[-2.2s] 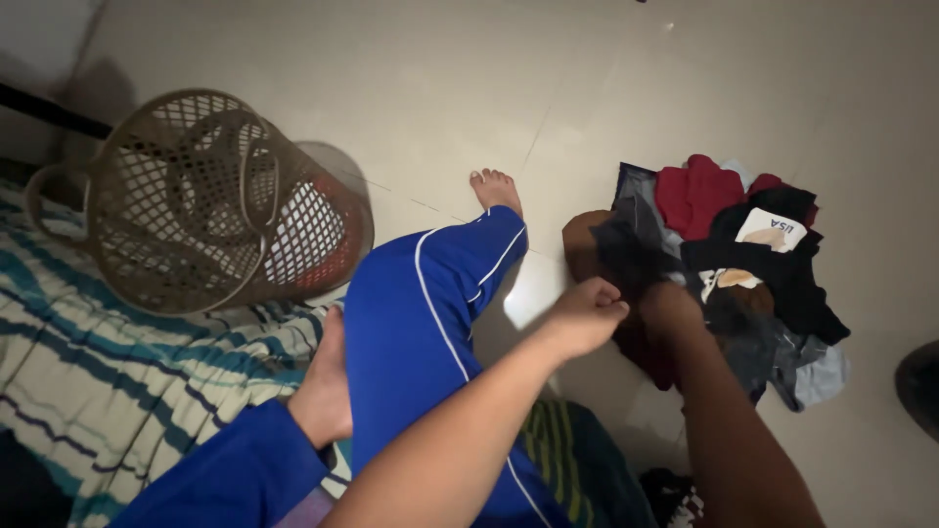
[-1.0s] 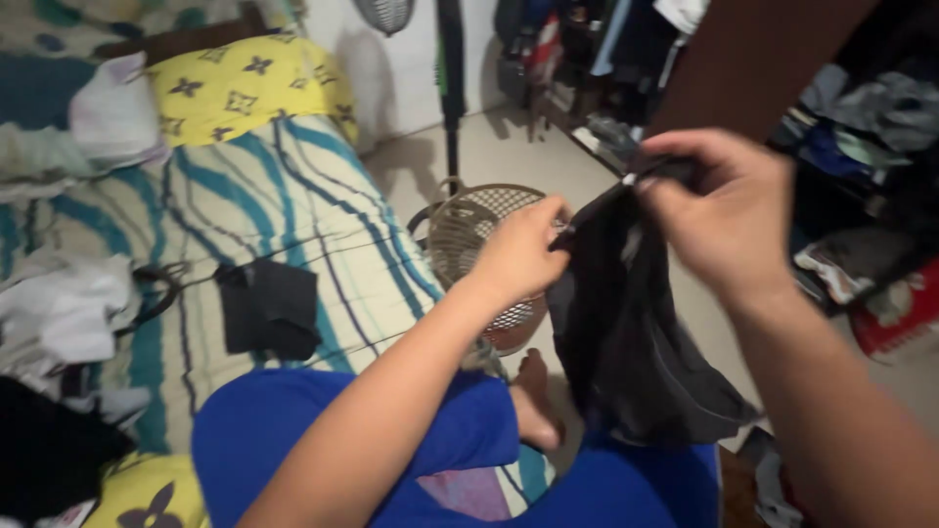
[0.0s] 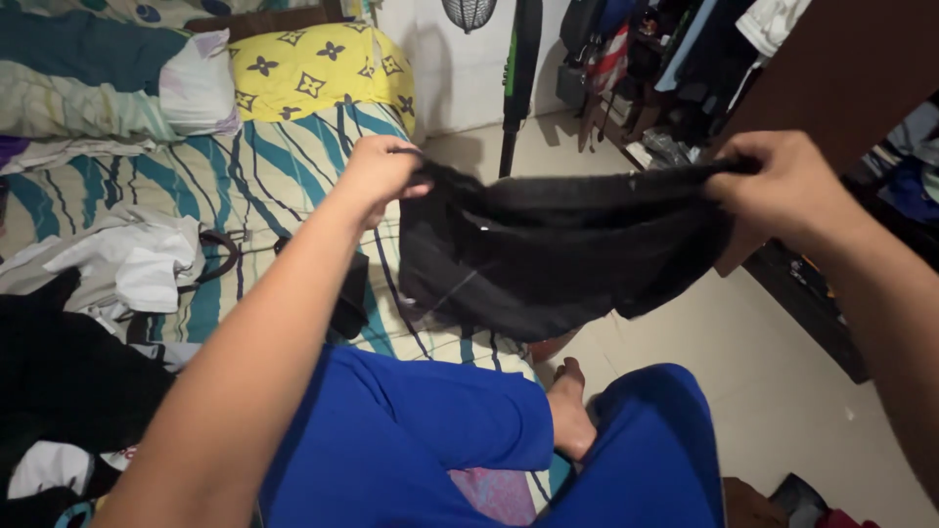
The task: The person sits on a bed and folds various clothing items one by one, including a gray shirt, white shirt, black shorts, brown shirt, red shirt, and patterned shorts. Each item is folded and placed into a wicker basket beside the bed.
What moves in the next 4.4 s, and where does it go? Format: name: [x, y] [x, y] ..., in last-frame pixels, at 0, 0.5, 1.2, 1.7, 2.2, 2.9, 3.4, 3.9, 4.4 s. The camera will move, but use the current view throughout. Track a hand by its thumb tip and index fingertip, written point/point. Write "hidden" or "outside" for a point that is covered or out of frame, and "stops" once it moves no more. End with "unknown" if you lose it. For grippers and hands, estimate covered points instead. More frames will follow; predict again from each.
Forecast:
black shorts: [550, 249] [545, 266] [536, 293] [451, 197] [444, 323] [531, 236] [507, 287] stops
left hand: [409, 171]/[423, 158] [388, 188]/[415, 185] [482, 211]/[489, 194] [358, 214]/[384, 184] [388, 296]/[384, 278] [458, 233]/[448, 194] [606, 261]/[594, 234] [870, 512]/[862, 495] outside
right hand: [725, 185]/[707, 180] [733, 232]/[710, 216] [537, 212]/[517, 182] [492, 210]/[468, 152] [468, 293]/[463, 247] [548, 223]/[558, 201] [674, 275]/[707, 261] outside outside

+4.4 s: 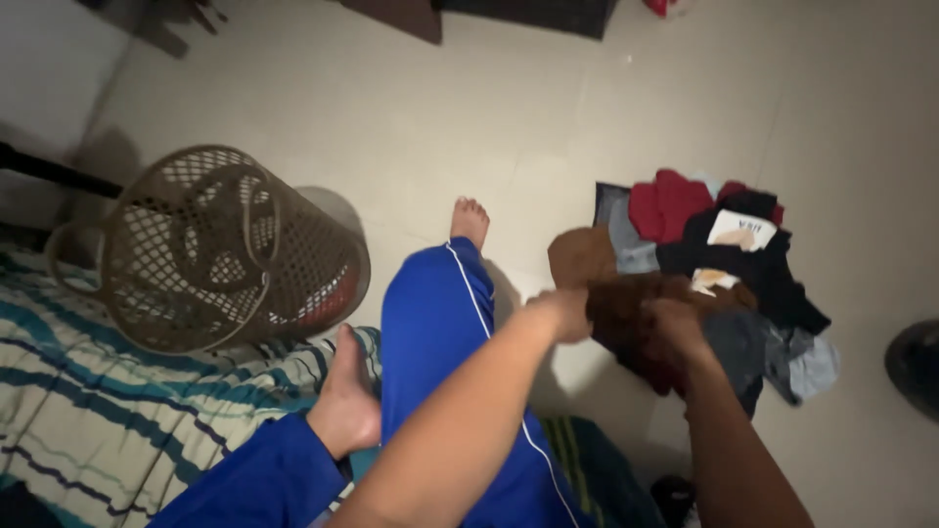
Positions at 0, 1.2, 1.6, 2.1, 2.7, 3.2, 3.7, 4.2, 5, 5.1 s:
brown shirt: [631, 311] outside outside outside outside outside outside outside outside outside
left hand: [590, 315]/[584, 299] [69, 337]/[40, 272] [170, 382]/[99, 323] outside outside outside outside outside outside outside
right hand: [648, 305]/[644, 310] [123, 271]/[119, 266] [9, 281]/[12, 277] [226, 94]/[205, 81] [254, 70]/[263, 60] [305, 96]/[325, 84] [359, 52]/[341, 58] [23, 256]/[42, 208] outside outside

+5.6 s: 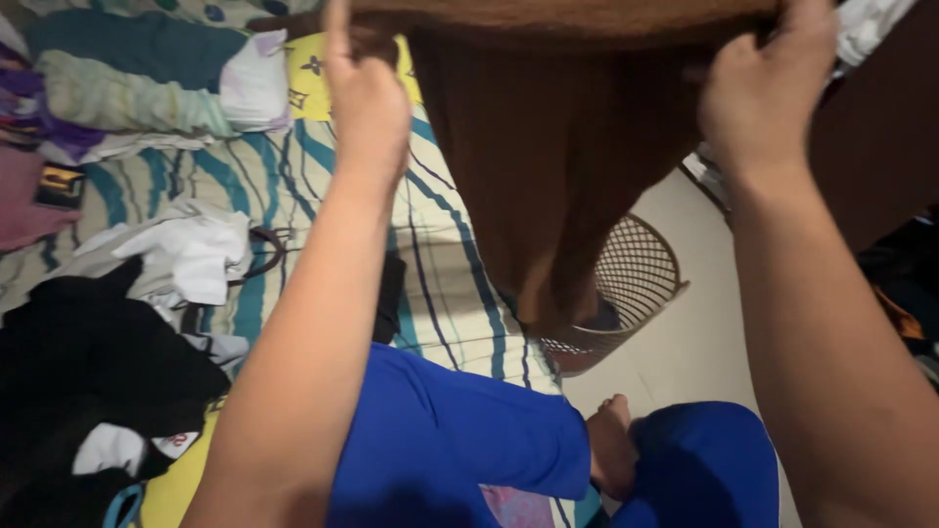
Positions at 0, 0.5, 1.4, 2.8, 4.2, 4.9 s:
brown shirt: [558, 132] [475, 313] [461, 278] [553, 276] [546, 282] [546, 282]
brown drawstring pants: hidden hidden hidden hidden outside [766, 377]
left hand: [383, 62]/outside [369, 307]/[390, 300] [479, 304]/[489, 291] [528, 240]/[509, 232] outside/[792, 519] [693, 341]/[708, 309]
right hand: [741, 31]/outside [593, 347]/[559, 350] [516, 289]/[510, 267] [622, 254]/[645, 251] outside [820, 391]/[814, 347]

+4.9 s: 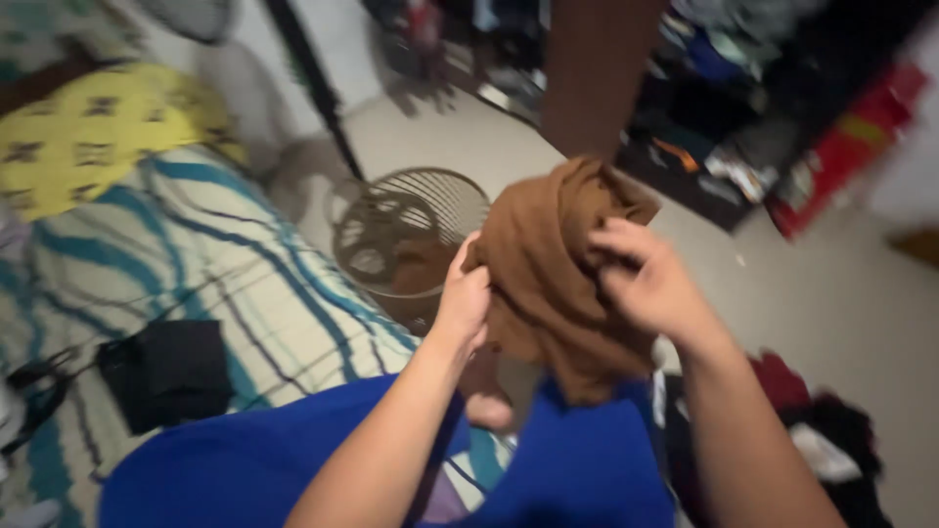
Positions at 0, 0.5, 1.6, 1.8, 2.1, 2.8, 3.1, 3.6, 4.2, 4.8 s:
brown drawstring pants: [565, 271] [439, 307] [628, 171] [657, 161] [653, 165] [592, 227] [631, 217] [603, 219] [566, 295] [556, 278]
left hand: [501, 266]/[504, 232] [263, 288]/[262, 286] [534, 58]/[522, 48] [560, 54]/[573, 57] [546, 39]/[552, 18] [547, 118]/[547, 115] [655, 128]/[688, 95] [566, 174]/[573, 143] [531, 247]/[544, 224] [503, 185]/[509, 166]
right hand: [601, 265]/[587, 228] [531, 262]/[512, 258] [776, 130]/[786, 88] [923, 61]/[893, 34] [852, 54]/[854, 53] [769, 99]/[740, 116] [674, 126]/[679, 64] [749, 126]/[730, 81] [627, 240]/[608, 234] [621, 214]/[629, 212]

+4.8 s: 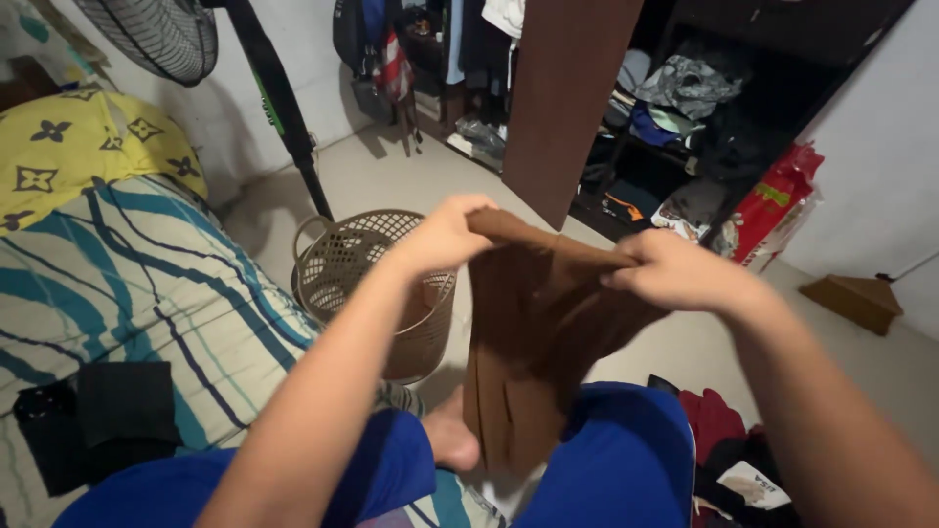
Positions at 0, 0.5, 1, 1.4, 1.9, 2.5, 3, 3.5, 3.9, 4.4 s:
brown drawstring pants: [540, 330] [356, 398] [433, 452] [450, 368] [396, 285] [392, 306] stops
dark red shirt: hidden hidden hidden hidden hidden [628, 496] outside [712, 509] [640, 324] [285, 441]
left hand: [497, 245]/[502, 228] [239, 321]/[273, 288] [372, 408]/[345, 412] [361, 328]/[358, 305] [319, 275]/[288, 260] [579, 317]/[580, 290] [680, 517]/[664, 507] [677, 485]/[668, 464] [595, 340]/[605, 309] [272, 394]/[294, 383]
right hand: [608, 276]/[615, 273] [361, 454]/[381, 467] [445, 425]/[453, 404] [459, 340]/[458, 318] [433, 260]/[467, 232] [635, 320]/[626, 313] outside [760, 495]/[748, 492] [657, 347]/[653, 330] [306, 387]/[295, 365]

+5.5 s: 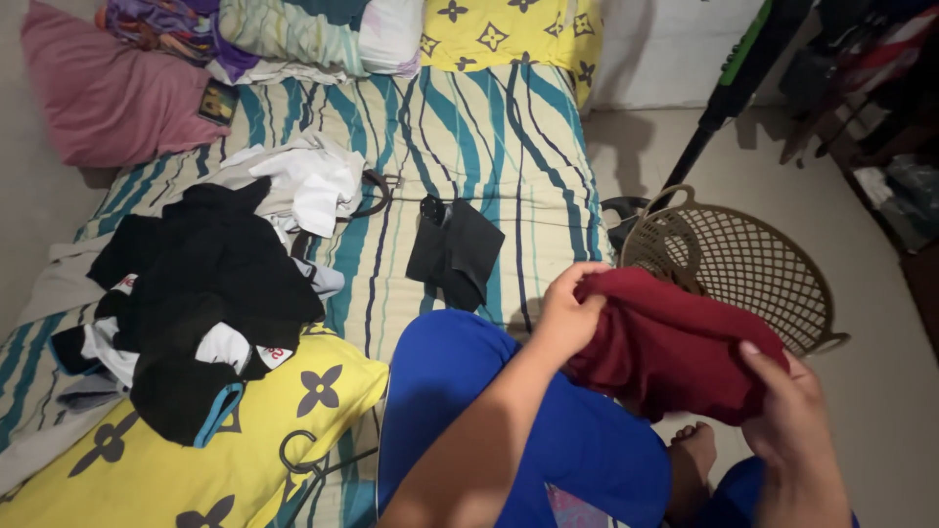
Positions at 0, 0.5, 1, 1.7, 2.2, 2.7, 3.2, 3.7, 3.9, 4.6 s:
dark red shirt: [668, 349] [645, 357] [669, 320] [778, 242] [847, 297] [828, 441] [759, 357] [800, 317] [775, 312] [669, 383]
left hand: [604, 296]/[608, 272] [658, 352]/[663, 313] [557, 256]/[574, 228] [547, 173]/[556, 75] [564, 201]/[574, 199] [764, 287]/[761, 186] [585, 200]/[597, 185] [559, 154]/[574, 160] [583, 156]/[575, 157] [516, 341]/[515, 322]
right hand: [745, 350]/[733, 331] [690, 366]/[698, 348] [772, 323]/[774, 288] outside outside outside outside outside outside outside/[796, 503]

